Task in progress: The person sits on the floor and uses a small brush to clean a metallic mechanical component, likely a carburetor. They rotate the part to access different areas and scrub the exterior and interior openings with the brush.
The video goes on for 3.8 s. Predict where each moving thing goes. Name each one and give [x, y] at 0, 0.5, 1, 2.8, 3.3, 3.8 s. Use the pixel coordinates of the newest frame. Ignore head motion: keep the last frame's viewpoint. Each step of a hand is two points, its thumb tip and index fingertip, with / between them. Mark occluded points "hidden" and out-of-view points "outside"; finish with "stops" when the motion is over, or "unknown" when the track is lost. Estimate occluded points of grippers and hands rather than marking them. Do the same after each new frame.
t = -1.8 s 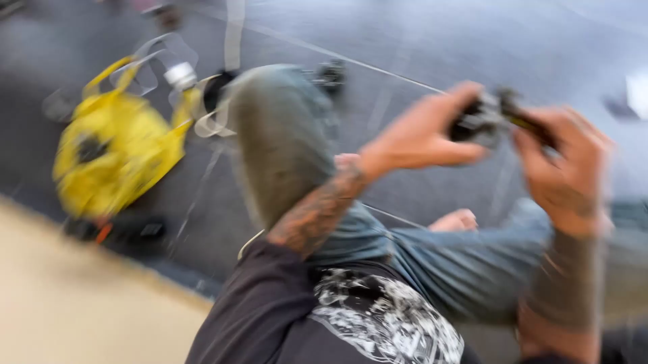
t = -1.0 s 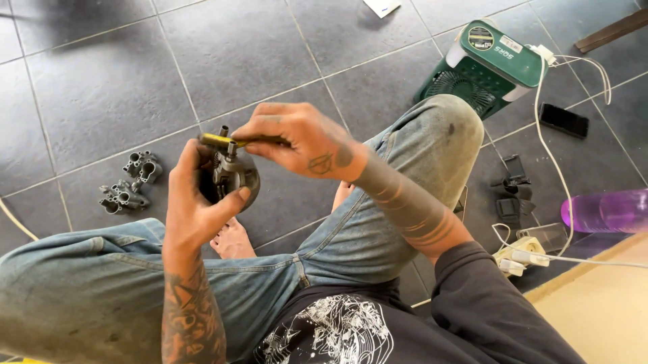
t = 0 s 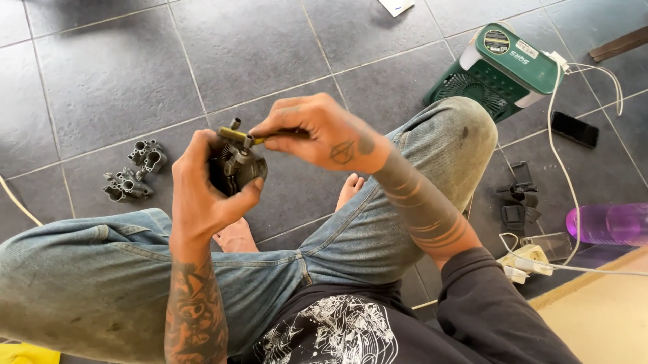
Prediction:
grey metal carburetor part: [238, 167] [239, 164] [226, 162] [215, 160] [239, 160] [245, 161]
left hand: [260, 179]/[228, 155] [262, 178]/[233, 151] [249, 179]/[216, 160] [242, 180]/[211, 158] [263, 184]/[231, 154] [263, 183]/[238, 159]
right hand: [263, 138]/[255, 139] [256, 137]/[245, 135] [260, 129]/[250, 125] unknown

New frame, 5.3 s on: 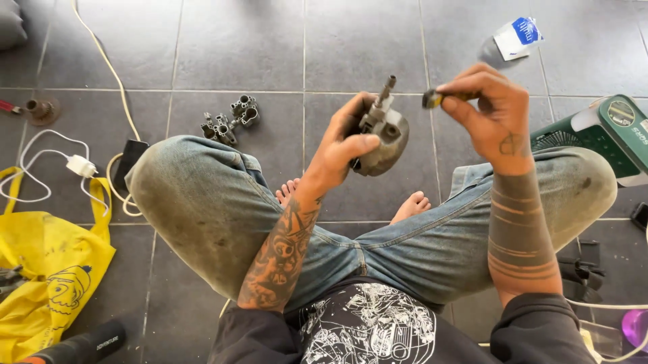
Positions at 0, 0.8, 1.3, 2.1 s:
yellow-handled small brush: [448, 97] [463, 101] [446, 103] [450, 98]
left hand: [375, 138]/[387, 114] [383, 150]/[408, 113] [384, 144]/[404, 114] [380, 148]/[400, 114]
right hand: [441, 99]/[440, 89] [428, 114]/[433, 106] [414, 111]/[418, 105] [422, 113]/[422, 103]

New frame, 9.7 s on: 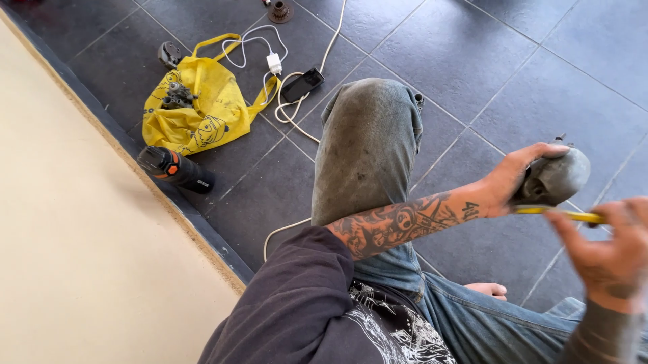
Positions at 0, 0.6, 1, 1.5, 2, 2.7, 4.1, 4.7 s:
grey metal carburetor part: [553, 176] [550, 172] [548, 163] [541, 170] [542, 188] [536, 169] [556, 188] [569, 199]
yellow-handled small brush: [567, 213] [577, 214] [612, 212] [588, 207] [604, 205] [588, 206] [638, 211] outside
left hand: [564, 147]/[567, 160] [554, 145]/[554, 164] [553, 130]/[560, 152] [542, 132]/[553, 154] [553, 154]/[562, 178] [542, 139]/[541, 161] [570, 153]/[570, 176] [572, 174]/[598, 191]
right hand: [531, 213]/[584, 223] [527, 207]/[579, 218] [566, 199]/[608, 219] [547, 198]/[588, 214] [561, 201]/[601, 213] [548, 200]/[588, 216] [585, 201]/[627, 218] [632, 207]/outside

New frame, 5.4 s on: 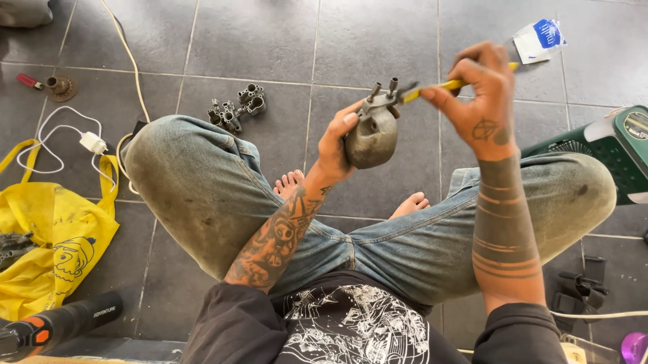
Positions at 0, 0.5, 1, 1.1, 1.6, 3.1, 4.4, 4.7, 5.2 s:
grey metal carburetor part: [372, 131] [376, 127] [378, 126] [381, 129] [381, 149] [365, 130] [382, 137] [383, 137] [377, 132]
yellow-handled small brush: [456, 83] [472, 76] [434, 99] [429, 105] [430, 124] hidden [441, 115] [437, 119] [424, 116]
left hand: [357, 116]/[394, 110] [375, 122]/[384, 106] [397, 143]/[384, 106] [397, 144]/[385, 107] [391, 164]/[392, 126] [382, 148]/[370, 107] [390, 149]/[384, 115] [391, 149]/[386, 117] [389, 146]/[379, 111]
right hand: [421, 88]/[451, 93] [450, 70]/[467, 89] [413, 98]/[432, 115] [414, 99]/[434, 118] [416, 131]/[431, 140] [413, 105]/[415, 109] [404, 115]/[410, 116] [410, 117]/[409, 116] [400, 109]/[401, 115]

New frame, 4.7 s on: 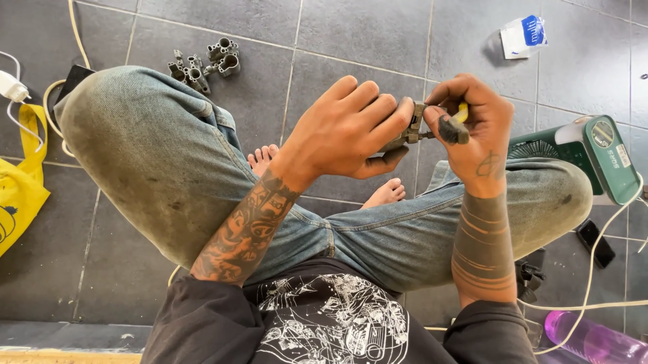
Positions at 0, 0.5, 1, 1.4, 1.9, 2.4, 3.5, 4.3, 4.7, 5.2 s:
grey metal carburetor part: [401, 126] [392, 120] [391, 115] [386, 112] [379, 118] [381, 117] [386, 125] [392, 140] [396, 157] [394, 134]
yellow-handled small brush: [461, 113] [443, 107] [505, 76] [454, 89] [464, 65] [482, 67] [511, 76] [483, 90] [467, 109] [501, 73]
left hand: [407, 142]/[407, 104] [402, 137]/[398, 96] [409, 137]/[399, 87] [405, 136]/[392, 85] [388, 148]/[384, 81] [372, 104]/[398, 83] [391, 116]/[403, 97] [406, 149]/[415, 118] [409, 157]/[419, 116] [400, 141]/[409, 88]
right hand: [430, 107]/[429, 106] [419, 96]/[417, 102] [497, 98]/[493, 69] [456, 97]/[452, 81] [452, 68]/[461, 60] [480, 68]/[490, 59] [492, 86]/[503, 71] [475, 90]/[482, 78] [466, 113]/[465, 93] [496, 72]/[502, 64]

